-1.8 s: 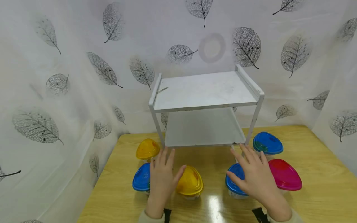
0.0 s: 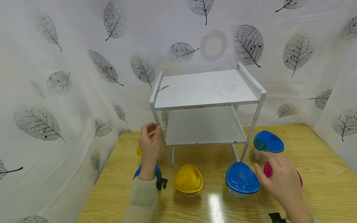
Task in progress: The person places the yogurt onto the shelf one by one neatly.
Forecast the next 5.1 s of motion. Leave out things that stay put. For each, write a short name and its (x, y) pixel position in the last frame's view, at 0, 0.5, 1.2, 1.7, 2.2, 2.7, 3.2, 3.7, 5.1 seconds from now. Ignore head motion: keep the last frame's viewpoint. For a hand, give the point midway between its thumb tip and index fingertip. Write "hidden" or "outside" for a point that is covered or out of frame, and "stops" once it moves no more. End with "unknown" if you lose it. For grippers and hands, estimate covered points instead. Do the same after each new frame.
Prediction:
right hand: (257, 159) (273, 160) (278, 163) (277, 165) (277, 165) (278, 163) (282, 166) (280, 167) (283, 167)

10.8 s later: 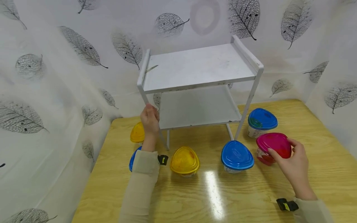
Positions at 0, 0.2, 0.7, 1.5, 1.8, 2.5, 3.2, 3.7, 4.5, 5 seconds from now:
right hand: (281, 145) (282, 144) (289, 142) (288, 143) (290, 143) (290, 145) (291, 147) (271, 150) (267, 149) (266, 147)

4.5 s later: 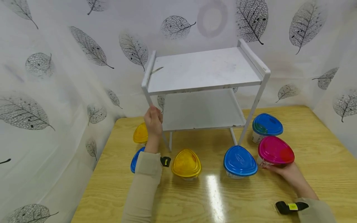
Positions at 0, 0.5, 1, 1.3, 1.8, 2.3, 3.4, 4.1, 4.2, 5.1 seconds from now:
strawberry yogurt cup with pink lid: (275, 152) (275, 152) (276, 150) (275, 148) (277, 145) (277, 142) (274, 125) (273, 120) (271, 120) (251, 115)
right hand: (272, 155) (271, 153) (271, 152) (271, 150) (272, 148) (272, 145) (267, 129) (264, 125) (263, 125) (244, 121)

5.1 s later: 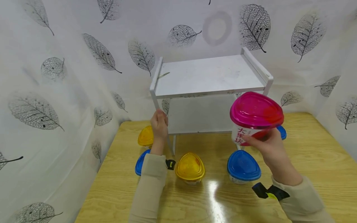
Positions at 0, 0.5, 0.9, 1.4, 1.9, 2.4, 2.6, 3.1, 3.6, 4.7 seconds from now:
strawberry yogurt cup with pink lid: (255, 118) (249, 115) (247, 110) (248, 101) (250, 82) (236, 63) (230, 60) (224, 59) (224, 61) (221, 61)
right hand: (248, 124) (242, 121) (240, 116) (240, 108) (242, 91) (229, 72) (225, 67) (221, 65) (225, 61) (230, 65)

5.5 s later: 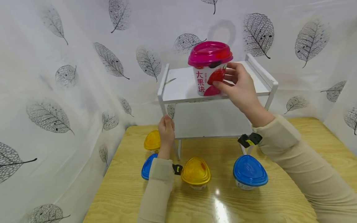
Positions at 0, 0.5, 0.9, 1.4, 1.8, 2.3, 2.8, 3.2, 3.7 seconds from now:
strawberry yogurt cup with pink lid: (210, 68) (202, 69) (198, 69) (194, 69) (192, 68) (187, 69) (183, 70) (180, 70) (176, 70)
right hand: (219, 73) (213, 74) (210, 75) (207, 75) (205, 75) (198, 75) (194, 75) (190, 75) (186, 75)

